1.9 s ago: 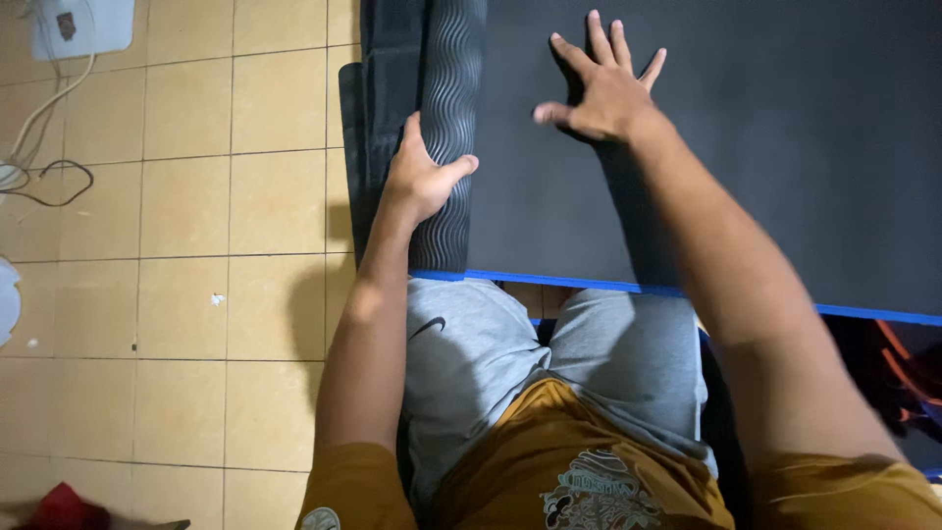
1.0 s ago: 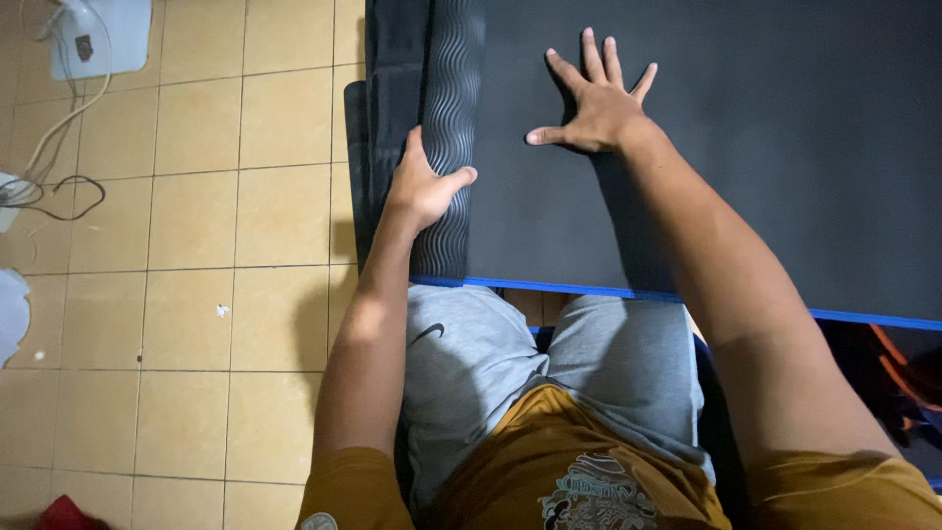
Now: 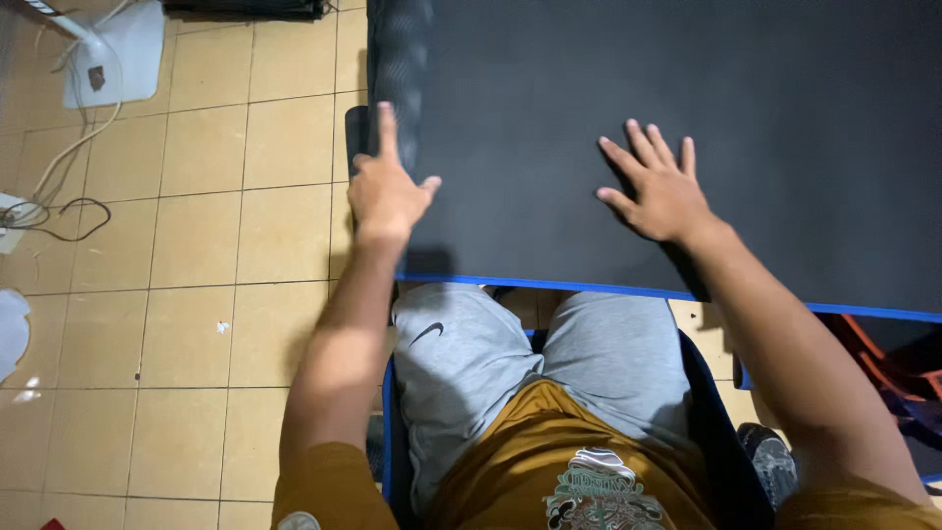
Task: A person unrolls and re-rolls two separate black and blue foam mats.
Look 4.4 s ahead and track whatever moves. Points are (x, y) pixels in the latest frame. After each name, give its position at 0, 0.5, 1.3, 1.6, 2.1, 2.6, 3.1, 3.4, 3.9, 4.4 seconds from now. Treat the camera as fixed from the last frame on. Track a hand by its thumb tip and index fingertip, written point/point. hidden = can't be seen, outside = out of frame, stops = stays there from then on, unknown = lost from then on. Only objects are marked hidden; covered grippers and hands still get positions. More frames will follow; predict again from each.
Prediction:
black foam mat with blue trim: (648, 147) (716, 138) (727, 113) (685, 107) (652, 112) (621, 112) (604, 99) (598, 83) (584, 79) (608, 85)
left hand: (430, 181)/(384, 108) (511, 154)/(470, 116) (513, 165)/(482, 109) (490, 162)/(456, 103) (468, 160)/(435, 100) (458, 159)/(423, 99) (463, 165)/(428, 103) stops
right hand: (598, 190)/(602, 144) (633, 157)/(648, 114) (627, 109)/(637, 55) (712, 5)/outside (505, 94)/(507, 47) (488, 65)/outside outside outside outside outside

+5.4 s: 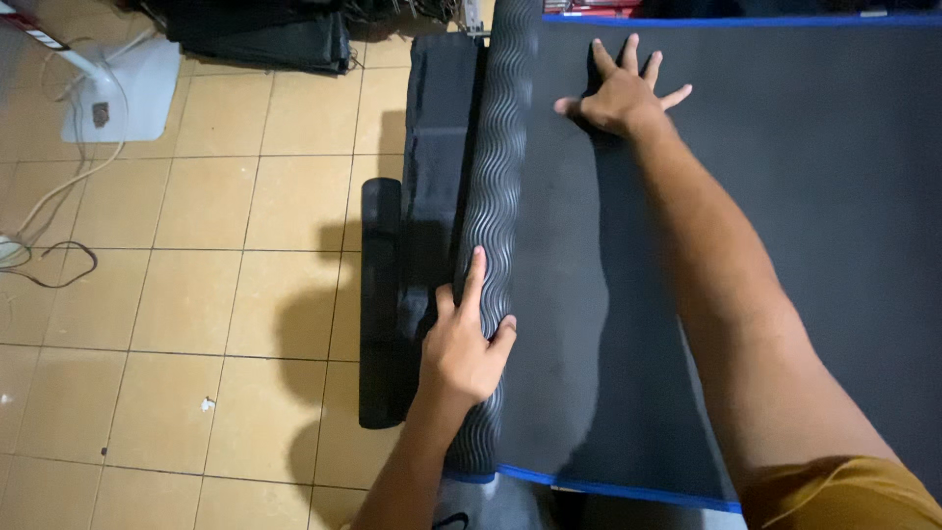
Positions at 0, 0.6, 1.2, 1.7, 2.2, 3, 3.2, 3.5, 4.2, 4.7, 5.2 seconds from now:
black foam mat with blue trim: (692, 253) (705, 254) (789, 278) (805, 287) (718, 261) (688, 256) (686, 258) (700, 257) (711, 252) (752, 268) (794, 336)
left hand: (511, 319)/(477, 248) (510, 316)/(477, 247) (503, 315)/(466, 245) (503, 319)/(469, 250) (507, 316)/(467, 248) (508, 313)/(469, 246) (508, 314)/(469, 248) (508, 314)/(469, 246) (509, 314)/(472, 246) (502, 317)/(465, 250) (457, 321)/(426, 286)
right hand: (555, 106)/(596, 41) (569, 131)/(582, 89) (784, 239)/(824, 195) (631, 271)/(636, 226) (583, 154)/(583, 138) unknown

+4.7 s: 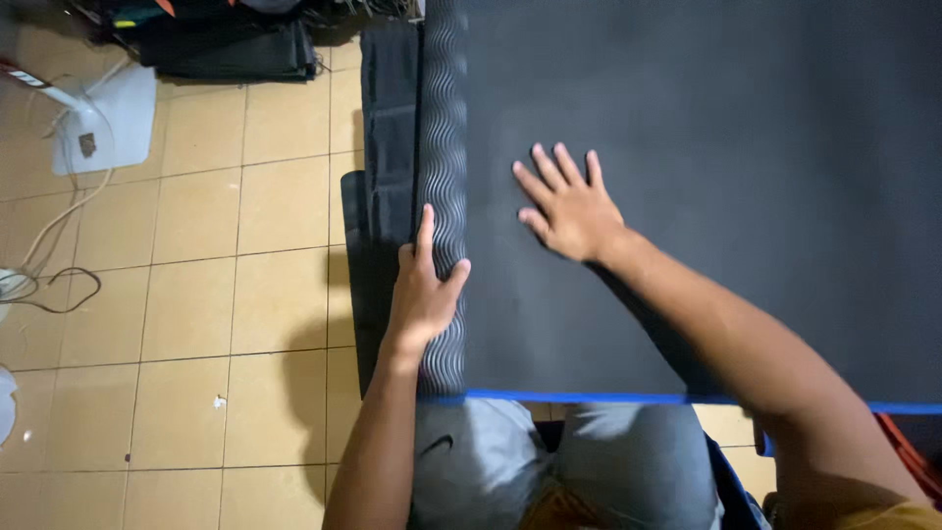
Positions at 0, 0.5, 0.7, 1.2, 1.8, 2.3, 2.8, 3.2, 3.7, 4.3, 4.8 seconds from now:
black foam mat with blue trim: (670, 194) (709, 247) (697, 256) (787, 241) (754, 278) (684, 298) (708, 290) (696, 289) (682, 285) stops
left hand: (462, 265)/(424, 213) (425, 275)/(395, 248) (431, 309)/(372, 247) (548, 281)/(490, 234) (509, 275)/(500, 259) (417, 277)/(397, 241) (482, 263)/(455, 239) (491, 262)/(487, 232) (445, 278)/(424, 236) (440, 287)/(417, 245) (441, 284)/(419, 242)
right hand: (520, 216)/(517, 171) (608, 301)/(609, 248) (640, 300)/(645, 247) (622, 260)/(637, 214) (608, 290)/(644, 224) (607, 297)/(642, 231) (590, 306)/(622, 233) (607, 315)/(622, 245) (643, 300)/(672, 235) (562, 357)/(564, 278) (554, 304)/(556, 237)

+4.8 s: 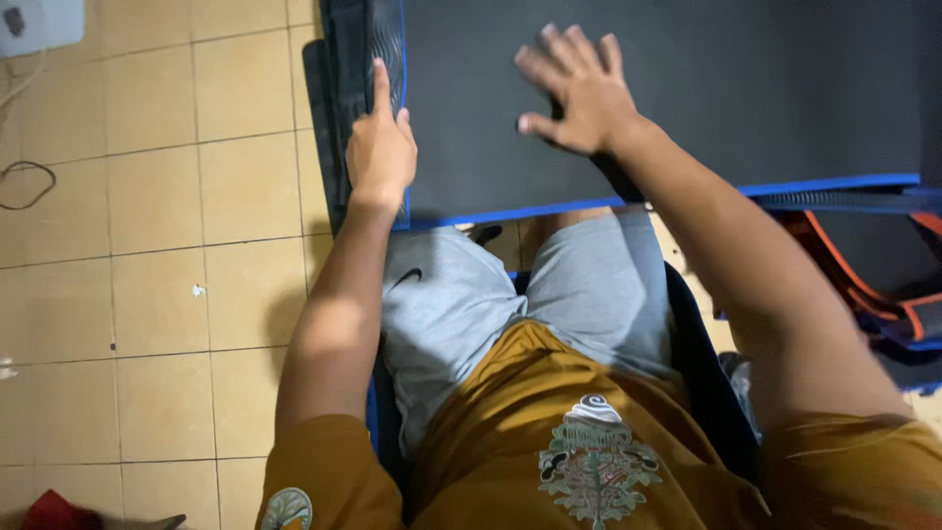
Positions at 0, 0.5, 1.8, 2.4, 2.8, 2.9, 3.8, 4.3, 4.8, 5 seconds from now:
black foam mat with blue trim: (648, 100) (643, 56) outside outside outside outside (706, 15) (663, 38) (619, 6) outside
left hand: (403, 111)/(377, 60) (402, 112)/(374, 61) (404, 120)/(374, 76) (406, 123)/(375, 76) (406, 116)/(365, 71) (384, 118)/(352, 88) (408, 129)/(417, 149) (406, 45)/outside (408, 8)/outside (410, 13)/outside
right hand: (518, 121)/(523, 53) (482, 76)/(473, 20) outside outside (555, 78)/(567, 16) (567, 104)/(581, 40) (496, 132)/(490, 67) (506, 137)/(500, 79) (446, 20)/outside outside

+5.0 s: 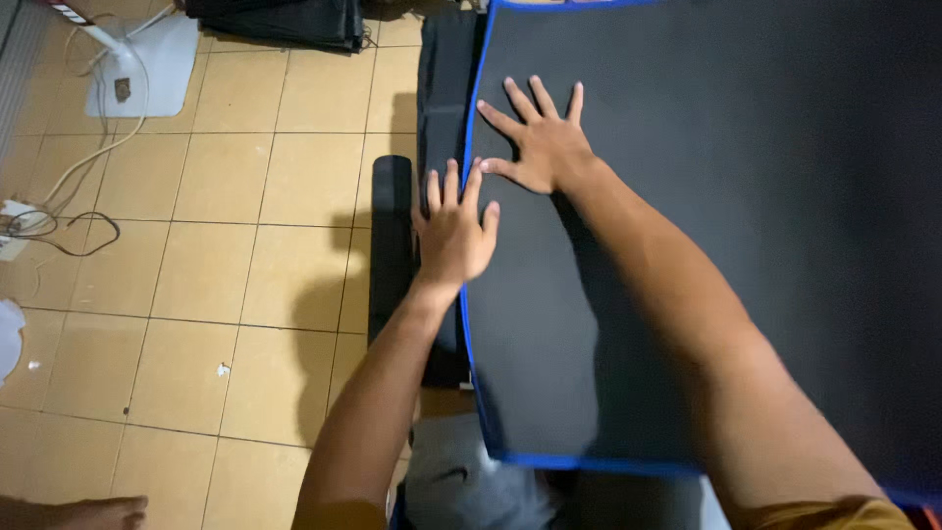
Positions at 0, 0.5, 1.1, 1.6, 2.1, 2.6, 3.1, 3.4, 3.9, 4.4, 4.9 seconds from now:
black foam mat with blue trim: (699, 228) (657, 211) (676, 212) (658, 197) (659, 193) stops
right hand: (477, 165)/(480, 105) (458, 81)/(467, 39) (497, 70)/(499, 38) (504, 30)/(539, 4) (507, 30)/outside (503, 33)/outside (496, 34)/outside (502, 35)/outside (501, 36)/outside (502, 36)/outside (512, 33)/outside

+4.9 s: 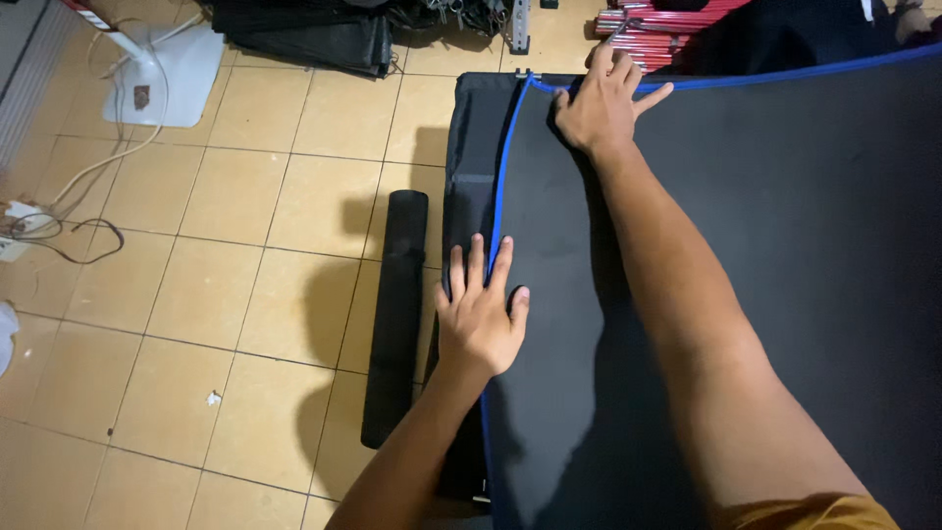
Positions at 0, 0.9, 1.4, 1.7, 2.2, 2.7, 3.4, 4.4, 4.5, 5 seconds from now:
black foam mat with blue trim: (718, 294) (724, 301) (811, 362) (834, 424) outside outside outside outside outside outside
left hand: (524, 294)/(506, 240) (523, 291)/(506, 238) (524, 291)/(509, 240) (514, 296)/(505, 244) (510, 427)/(512, 365) (499, 452)/(513, 402) (490, 440)/(472, 375) outside/(727, 442) outside/(736, 461) (728, 506)/(717, 441)
right hand: (555, 93)/(603, 51) (541, 96)/(600, 53) (582, 282)/(591, 226) outside/(552, 468) outside outside outside outside outside outside

